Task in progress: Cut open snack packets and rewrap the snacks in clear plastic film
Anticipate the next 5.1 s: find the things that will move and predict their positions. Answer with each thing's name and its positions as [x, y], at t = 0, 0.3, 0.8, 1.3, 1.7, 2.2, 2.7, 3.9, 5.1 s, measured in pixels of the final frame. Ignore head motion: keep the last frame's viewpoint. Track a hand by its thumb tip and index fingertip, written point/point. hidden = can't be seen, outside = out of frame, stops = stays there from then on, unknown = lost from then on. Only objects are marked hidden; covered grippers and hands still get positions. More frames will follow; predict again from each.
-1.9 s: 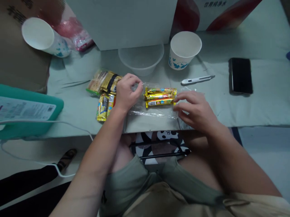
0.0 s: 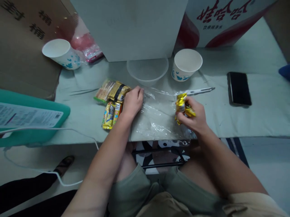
bunch of yellow snack bars: [184, 107] [197, 57] [146, 68] stops
clear plastic film: [159, 113] [166, 115] [164, 119] [163, 113] [162, 108] [155, 103] [158, 104] [167, 104] [162, 106]
left hand: [143, 89]/[141, 96] [147, 90]/[144, 99] [150, 91]/[148, 99] [148, 100]/[139, 94] [144, 92]/[130, 85] [136, 85]/[119, 81] [135, 86]/[119, 80] [150, 88]/[147, 87] [150, 90]/[144, 87]
right hand: [176, 113]/[176, 106] [181, 62]/[183, 64] [158, 71]/[158, 63] [181, 103]/[197, 81] [190, 94]/[194, 93] [180, 103]/[183, 96] [189, 107]/[193, 91] [190, 105]/[191, 102] [182, 103]/[180, 95]

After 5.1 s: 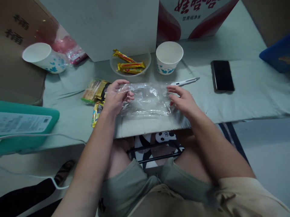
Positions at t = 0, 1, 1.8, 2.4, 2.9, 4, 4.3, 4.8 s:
clear plastic film: [147, 101] [154, 109] [161, 102] [153, 99] [153, 99] [157, 102] [157, 105] [160, 96]
left hand: [132, 86]/[127, 83] [130, 97]/[123, 101] [136, 91]/[136, 95] [146, 97]/[133, 81] [146, 110]/[147, 92] [153, 102]/[149, 99] [141, 94]/[142, 102] [154, 98]/[152, 91]
right hand: [167, 96]/[165, 89] [177, 106]/[174, 100] [167, 95]/[172, 94] [167, 97]/[173, 85] [162, 108]/[159, 92] [166, 99]/[167, 98] [175, 97]/[169, 103] [165, 99]/[168, 99]

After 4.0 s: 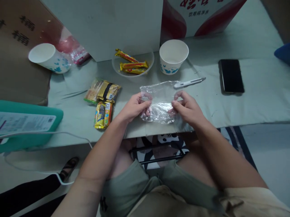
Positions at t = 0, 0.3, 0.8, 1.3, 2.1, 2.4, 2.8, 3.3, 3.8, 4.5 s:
clear plastic film: [159, 104] [160, 107] [163, 98] [165, 101] [178, 68] [182, 56] hidden hidden hidden hidden
bunch of yellow snack bars: [103, 115] [103, 115] [103, 115] [103, 115] [103, 115] [103, 115] [103, 110] [111, 118] [149, 104] [158, 94]
clear plastic film: [103, 115] [103, 115] [103, 115] [103, 115] [103, 115] [103, 115] [103, 110] [116, 119] [150, 100] [160, 92]
left hand: [155, 104]/[152, 101] [143, 96]/[144, 104] [157, 99]/[155, 92] [163, 99]/[161, 93] unknown
right hand: [169, 101]/[170, 100] [179, 99]/[172, 105] [168, 101]/[171, 101] [173, 90]/[167, 93] [199, 73]/[193, 78] [197, 74]/[192, 78] [162, 92]/[160, 97] [150, 96]/[148, 100] [157, 99]/[160, 93] [189, 82]/[186, 76]

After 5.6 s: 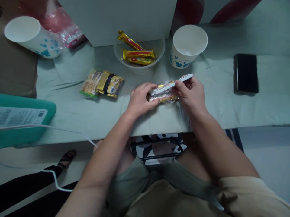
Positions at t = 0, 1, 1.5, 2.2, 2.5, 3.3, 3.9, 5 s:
bunch of yellow snack bars: [164, 95] [164, 94] [162, 95] [163, 97] [162, 97] [162, 103] [161, 103] [158, 110]
clear plastic film: [165, 93] [167, 94] [146, 93] [165, 98] [166, 103] [163, 125] [160, 127] [150, 101]
white utility knife: [171, 85] [196, 79] [197, 88] stops
left hand: [157, 99]/[159, 89] [158, 100]/[154, 97] [133, 83]/[128, 86] [145, 95]/[145, 93] [145, 112]/[149, 113] [145, 111]/[148, 101] [146, 113]/[149, 99] [125, 73]/[132, 87]
right hand: [175, 80]/[179, 81] [192, 83]/[191, 78] [176, 95]/[170, 91] [179, 99]/[179, 82] [189, 111]/[179, 106] [181, 104]/[171, 86] [175, 106]/[171, 104] [163, 112]/[155, 105]

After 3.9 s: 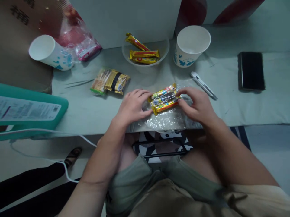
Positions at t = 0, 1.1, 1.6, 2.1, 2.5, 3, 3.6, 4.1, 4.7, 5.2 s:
bunch of yellow snack bars: [164, 99] [162, 107] [173, 107] [179, 6] [143, 48] stops
clear plastic film: [163, 119] [155, 94] [153, 99] [154, 103] [154, 105] [158, 112] [165, 98] [155, 101] [166, 92] [164, 102]
left hand: [150, 109]/[153, 96] [132, 70]/[137, 83] [127, 77]/[126, 84] [132, 81]/[131, 86] [132, 80]/[131, 86] [136, 83]/[137, 87] [143, 93]/[142, 83] [130, 74]/[125, 75] [137, 86]/[133, 84] [132, 85]/[132, 86]
right hand: [179, 101]/[174, 99] [166, 109]/[159, 101] [170, 111]/[166, 103] [162, 25]/[166, 20] [143, 50]/[143, 41] [180, 113]/[179, 106] [202, 70]/[198, 75] [181, 112]/[179, 88] [205, 80]/[199, 82] [205, 84]/[204, 95]

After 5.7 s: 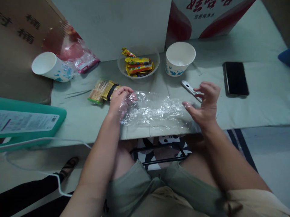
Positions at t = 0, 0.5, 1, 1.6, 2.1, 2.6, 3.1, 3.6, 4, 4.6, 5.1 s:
clear plastic film: [156, 112] [156, 114] [155, 116] [152, 122] [151, 122] [156, 115] [163, 99] [163, 106] [160, 108] [155, 113] [158, 113]
left hand: [131, 93]/[130, 92] [132, 94]/[131, 93] [132, 93]/[131, 92] [131, 94]/[135, 103] [140, 111]/[137, 95] [126, 100]/[138, 85] [155, 105]/[157, 101] [147, 104]/[151, 109] [143, 88]/[146, 102] [148, 91]/[143, 101] [149, 106]/[138, 96]
right hand: [183, 101]/[190, 91] [183, 103]/[186, 94] [184, 120]/[180, 121] [177, 113]/[180, 113] [168, 129]/[172, 129] [165, 123]/[162, 124] [169, 102]/[166, 100] unknown

